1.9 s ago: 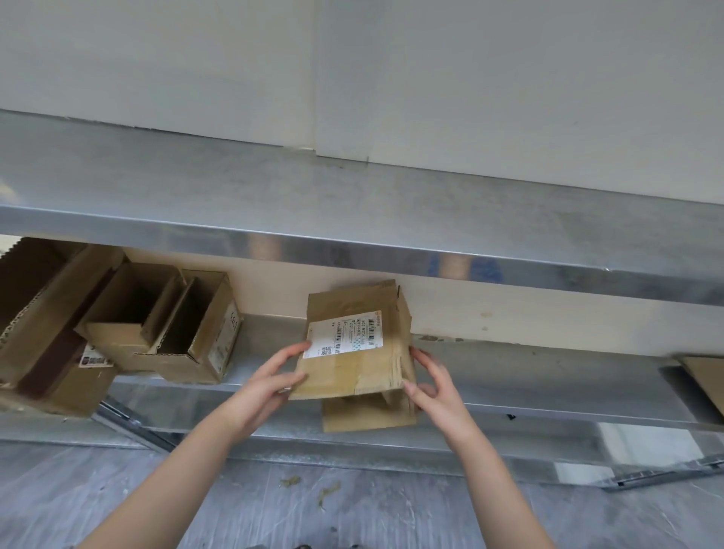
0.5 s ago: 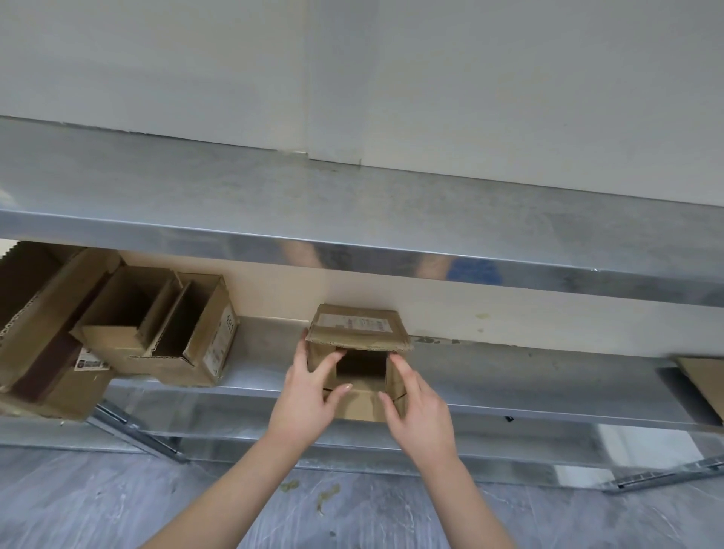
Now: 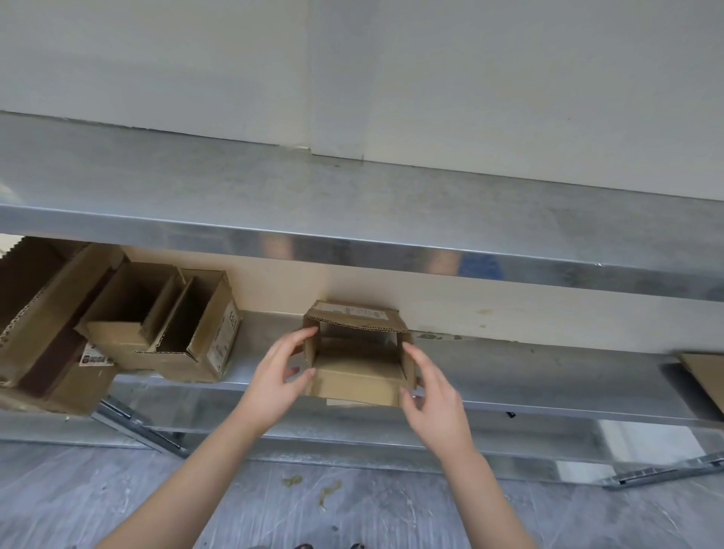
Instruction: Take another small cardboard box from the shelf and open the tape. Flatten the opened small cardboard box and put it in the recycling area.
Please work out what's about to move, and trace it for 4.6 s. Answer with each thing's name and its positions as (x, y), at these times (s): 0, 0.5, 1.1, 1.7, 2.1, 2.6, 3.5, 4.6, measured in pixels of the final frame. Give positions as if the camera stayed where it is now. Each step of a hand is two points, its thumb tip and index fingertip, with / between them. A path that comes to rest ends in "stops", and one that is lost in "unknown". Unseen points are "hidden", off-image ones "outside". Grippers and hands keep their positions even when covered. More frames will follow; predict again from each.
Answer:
small cardboard box with white shipping label and glossy tape: (358, 351) (347, 356) (340, 365) (342, 358) (338, 363) (338, 367) (555, 431) outside
left hand: (314, 368)/(319, 330) (296, 356)/(289, 337) (304, 382)/(292, 354) (338, 381)/(344, 358) (314, 373)/(315, 353) (295, 374)/(286, 348) (476, 428)/(470, 371) outside/(715, 374)
right hand: (405, 386)/(402, 345) (414, 406)/(397, 358) (378, 391)/(394, 364) (351, 375)/(350, 356) (365, 381)/(358, 366) (385, 386)/(397, 365) (580, 463)/(593, 408) outside

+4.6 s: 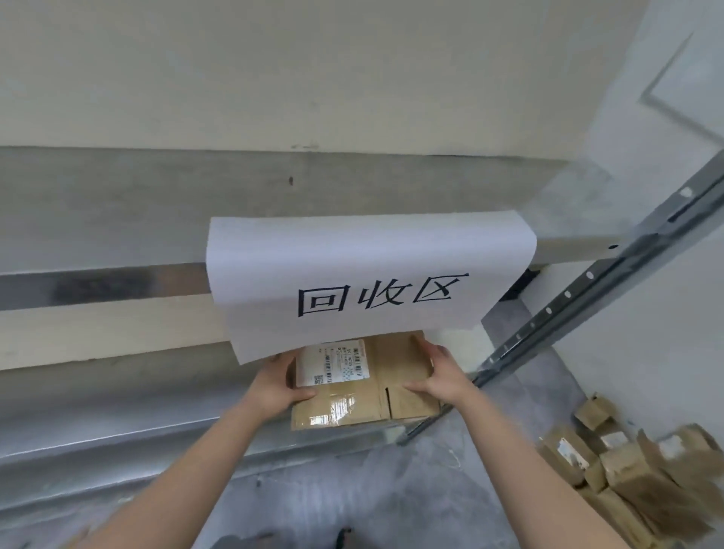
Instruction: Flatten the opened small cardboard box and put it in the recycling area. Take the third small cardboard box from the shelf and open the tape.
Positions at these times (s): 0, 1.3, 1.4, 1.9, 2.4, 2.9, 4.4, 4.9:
small cardboard box with white shipping label and glossy tape: (364, 376) (280, 413) (280, 413) hidden hidden hidden hidden hidden
left hand: (318, 397)/(308, 349) outside outside outside outside outside outside outside
right hand: (402, 384)/(416, 336) outside outside outside outside outside outside outside

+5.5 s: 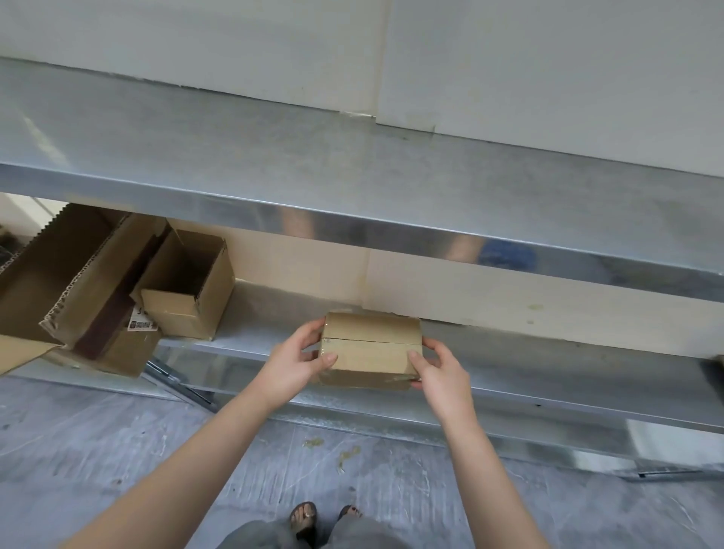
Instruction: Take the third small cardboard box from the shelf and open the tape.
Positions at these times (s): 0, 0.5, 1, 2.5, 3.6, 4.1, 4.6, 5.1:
small cardboard box with handwritten numbers on its label: (370, 349) (348, 352) (349, 342) stops
left hand: (335, 354)/(328, 318) (315, 364)/(308, 332) (317, 343)/(315, 312) (322, 347)/(315, 305) (325, 344)/(316, 298) stops
right hand: (413, 349)/(420, 335) (384, 356)/(392, 340) (377, 368)/(395, 347) (383, 365)/(384, 365) (398, 358)/(397, 354) (397, 351)/(396, 350) (399, 348)/(398, 343) (402, 341)/(397, 336)

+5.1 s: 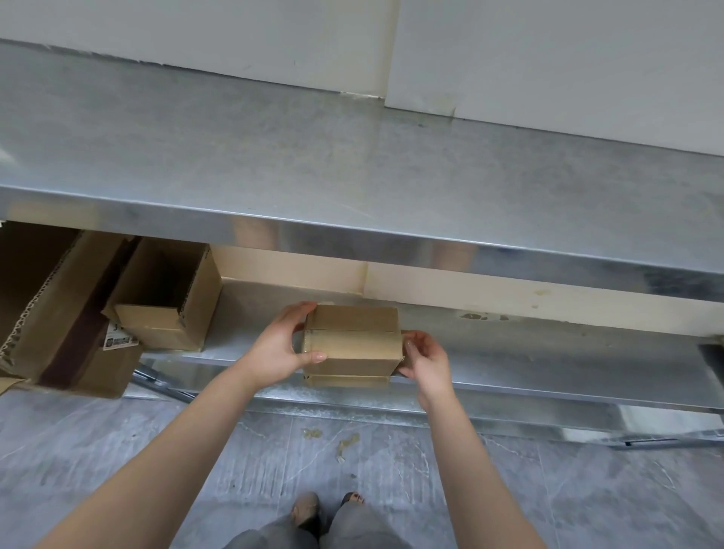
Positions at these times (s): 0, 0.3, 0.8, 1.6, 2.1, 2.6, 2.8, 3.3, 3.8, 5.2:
right hand: (408, 342)/(404, 337) (409, 347)/(409, 337) (406, 353)/(408, 347) (411, 325)/(408, 325) (399, 337)/(400, 342) (408, 319)/(407, 322) (407, 324)/(404, 326) (403, 322)/(409, 322) (405, 325)/(404, 325) (411, 319)/(407, 317)

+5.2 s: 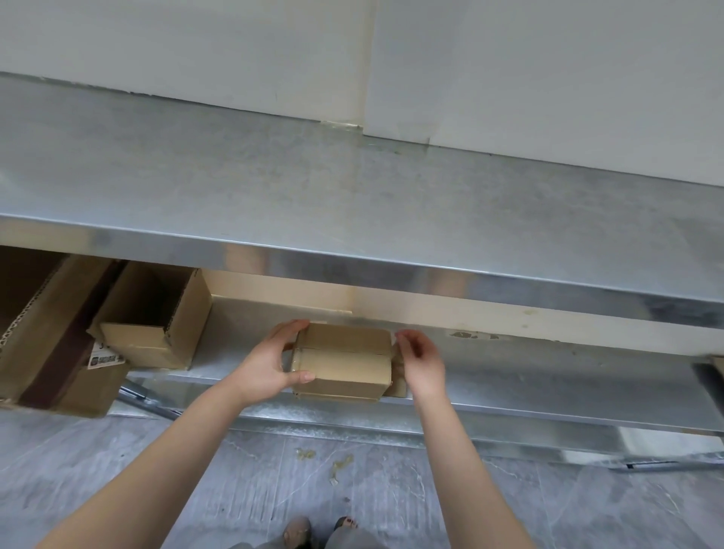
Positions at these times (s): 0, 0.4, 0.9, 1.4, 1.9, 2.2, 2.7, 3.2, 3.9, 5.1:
right hand: (398, 337)/(394, 336) (401, 334)/(386, 334) (378, 327)/(374, 333) (383, 335)/(381, 339) (399, 329)/(397, 338) (402, 346)/(393, 344) (391, 355)/(400, 328) (398, 368)/(397, 370) (397, 366)/(399, 362) (377, 388)/(384, 332)

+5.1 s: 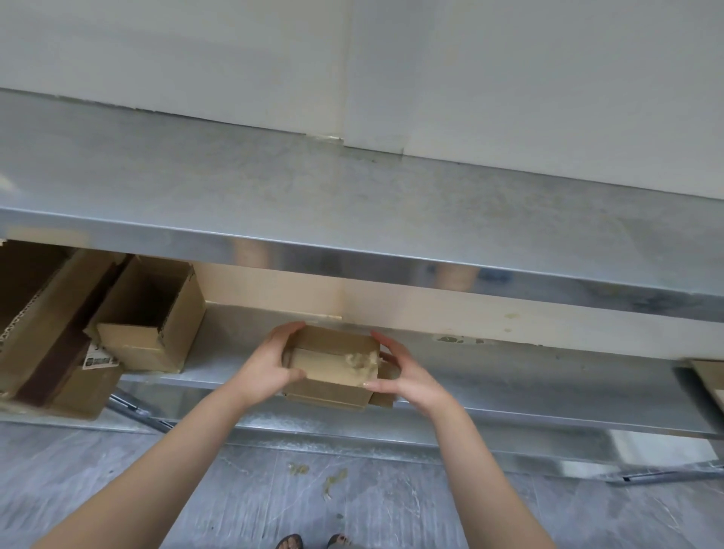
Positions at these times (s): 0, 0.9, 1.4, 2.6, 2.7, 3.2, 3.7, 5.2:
left hand: (305, 371)/(305, 322) (387, 361)/(383, 346) (367, 354)/(357, 358) (345, 351)/(351, 340) (347, 352)/(353, 342) (316, 346)/(312, 341) (318, 353)/(319, 339) (302, 349)/(299, 348)

